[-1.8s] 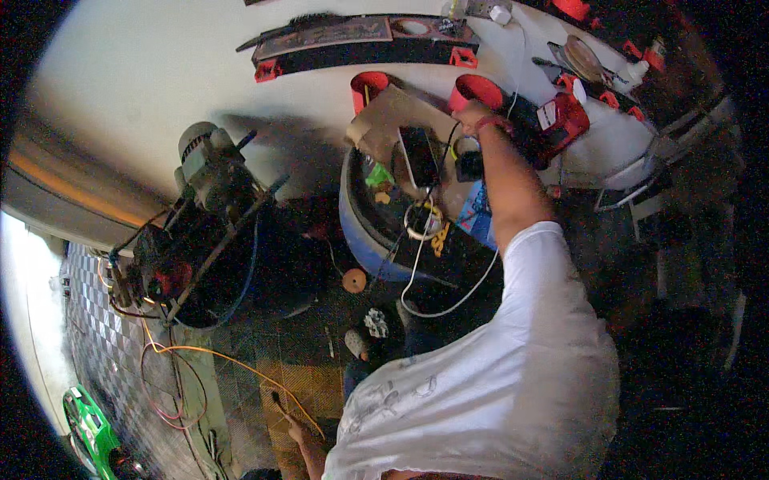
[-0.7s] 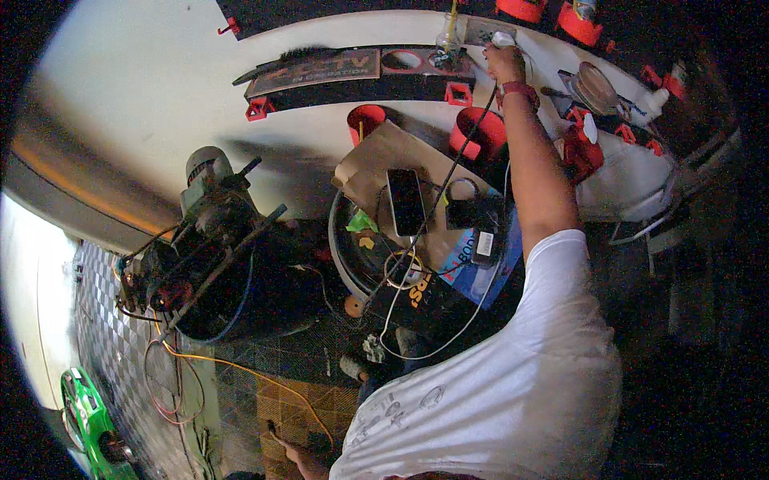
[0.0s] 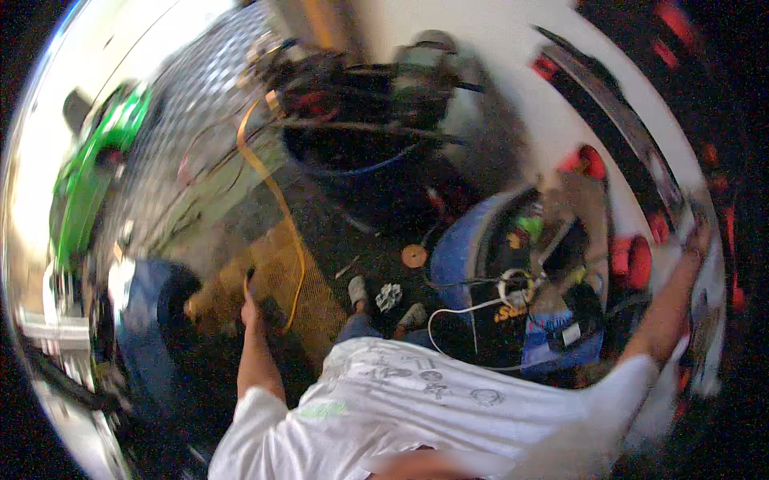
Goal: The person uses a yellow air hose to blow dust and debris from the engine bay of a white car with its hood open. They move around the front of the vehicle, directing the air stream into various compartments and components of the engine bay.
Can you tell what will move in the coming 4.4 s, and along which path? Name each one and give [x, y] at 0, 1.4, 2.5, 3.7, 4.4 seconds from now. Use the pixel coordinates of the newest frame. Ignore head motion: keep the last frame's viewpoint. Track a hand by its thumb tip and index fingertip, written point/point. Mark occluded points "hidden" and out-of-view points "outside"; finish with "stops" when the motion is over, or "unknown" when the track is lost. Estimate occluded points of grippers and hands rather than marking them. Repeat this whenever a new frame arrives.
yellow hose with black spray nozzle: [288, 222] [188, 214] [158, 118] [87, 165] [72, 221]
left hand: [247, 288]/[256, 300] [196, 229]/[209, 227] [131, 221]/[137, 224] [114, 235]/[118, 236] [66, 225]/[70, 221]
right hand: [691, 199]/[685, 202] [165, 189]/[170, 183] [139, 94]/[141, 93] [76, 171]/[77, 171] [66, 227]/[66, 228]

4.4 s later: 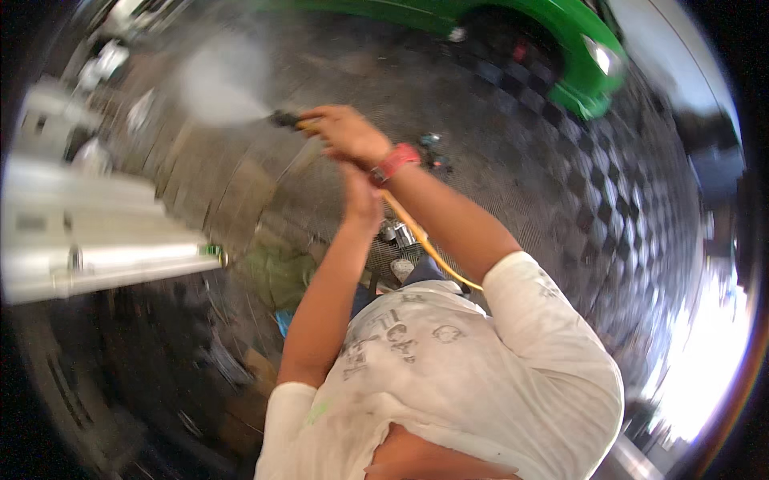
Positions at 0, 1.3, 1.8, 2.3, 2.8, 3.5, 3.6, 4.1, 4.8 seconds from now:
yellow hose with black spray nozzle: [406, 220] [205, 64] [172, 43] [161, 25] [153, 25] [130, 43] [143, 33] [136, 33] [140, 27]
left hand: [337, 144]/[366, 131] [102, 108]/[106, 112] [144, 81]/[150, 84] [148, 62]/[153, 64] [131, 50]/[134, 52] [115, 44]/[119, 42] [130, 26]/[132, 27] outside [138, 23]/[139, 25]
right hand: [318, 132]/[310, 114] [365, 23]/[363, 23] outside outside outside outside outside [134, 7]/[137, 5] [117, 34]/[121, 31]

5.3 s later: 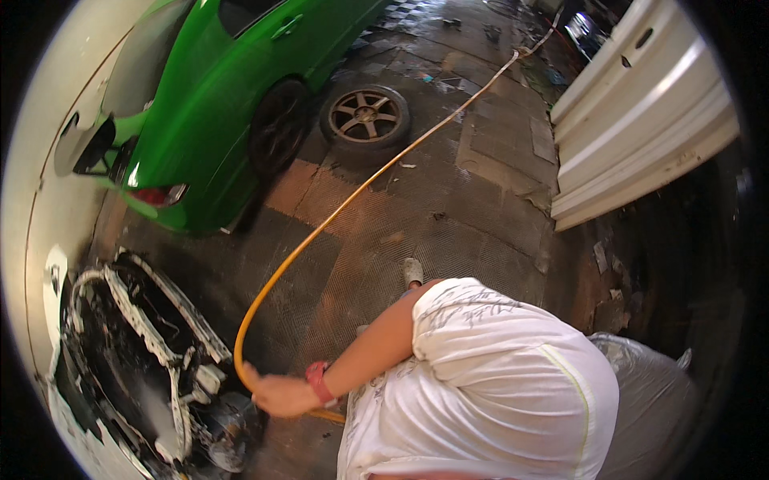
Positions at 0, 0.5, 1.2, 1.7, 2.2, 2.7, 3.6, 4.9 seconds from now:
yellow hose with black spray nozzle: [250, 314] outside [269, 407] [235, 467] outside outside outside outside
left hand: [175, 418]/[186, 417] outside [200, 421]/[215, 413] [205, 477]/[209, 467] outside outside outside outside
right hand: [254, 398]/[245, 363] [363, 300]/[364, 301] [190, 421]/[180, 411] [183, 476]/[178, 471] outside outside outside outside

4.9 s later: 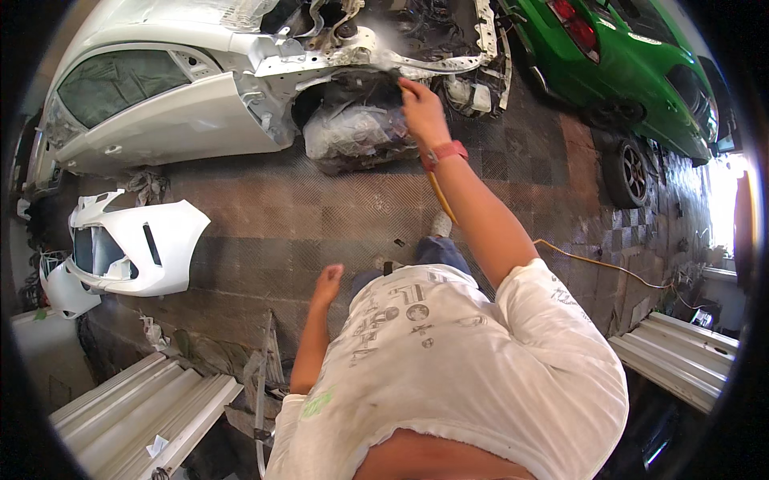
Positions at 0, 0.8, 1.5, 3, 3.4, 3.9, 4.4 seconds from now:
yellow hose with black spray nozzle: [441, 198] [378, 124] [358, 117] [366, 78] [377, 62] [379, 104] [367, 82]
left hand: [342, 266]/[338, 266] [399, 152]/[405, 173] [372, 147]/[388, 162] [371, 96]/[384, 118] [378, 78]/[392, 101] [376, 125]/[388, 151] [367, 113]/[385, 141]
right hand: [405, 92]/[400, 83] [359, 29]/[357, 22] [339, 28]/[340, 20] outside outside [371, 3]/outside outside

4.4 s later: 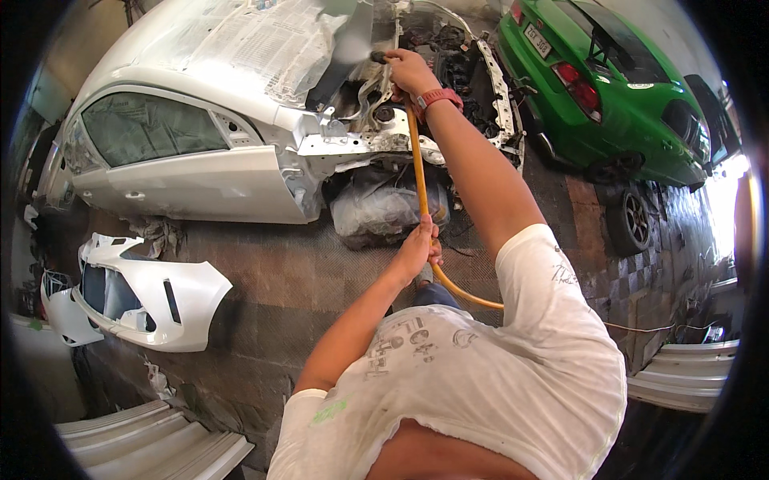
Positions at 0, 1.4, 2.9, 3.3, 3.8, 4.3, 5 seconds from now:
yellow hose with black spray nozzle: [421, 180] [457, 54] [434, 194] [448, 228] [441, 236] [471, 188] [479, 165]
left hand: [423, 212]/[435, 237] [468, 51]/[475, 71] [440, 220]/[449, 239] [451, 258]/[459, 276] [453, 265]/[461, 280] [483, 215]/[489, 233] [506, 180]/[507, 186]
right hand: [391, 64]/[385, 58] outside [415, 82]/[412, 80] [435, 101]/[430, 97] [409, 123]/[403, 120] [445, 84]/[440, 79] [420, 59]/[419, 62]

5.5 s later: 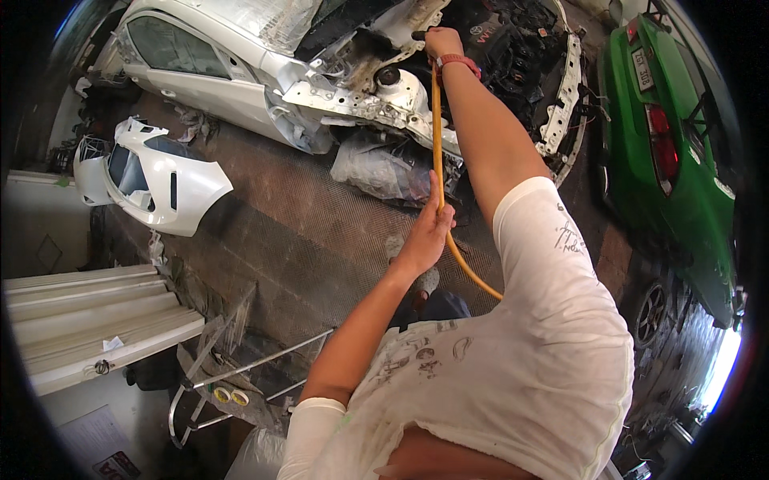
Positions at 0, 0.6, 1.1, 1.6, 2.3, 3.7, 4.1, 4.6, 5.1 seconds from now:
yellow hose with black spray nozzle: [437, 150] [427, 130] [424, 137] [419, 161] [425, 217] [504, 270] [497, 249] [510, 225] [457, 174]
left hand: [450, 206]/[430, 176] [440, 182]/[416, 157] [436, 192]/[415, 167] [439, 234]/[412, 201] [435, 307]/[406, 266] [520, 302]/[515, 280] [500, 284]/[503, 294] [505, 260]/[502, 277] [457, 211]/[460, 231]
right hand: [425, 35]/[424, 34] [424, 36]/[421, 34] [418, 36]/[414, 35] [403, 42]/[402, 38] [405, 79]/[400, 73] [492, 143]/[486, 137] [503, 148]/[496, 144] [510, 136]/[504, 138] [452, 89]/[450, 91]

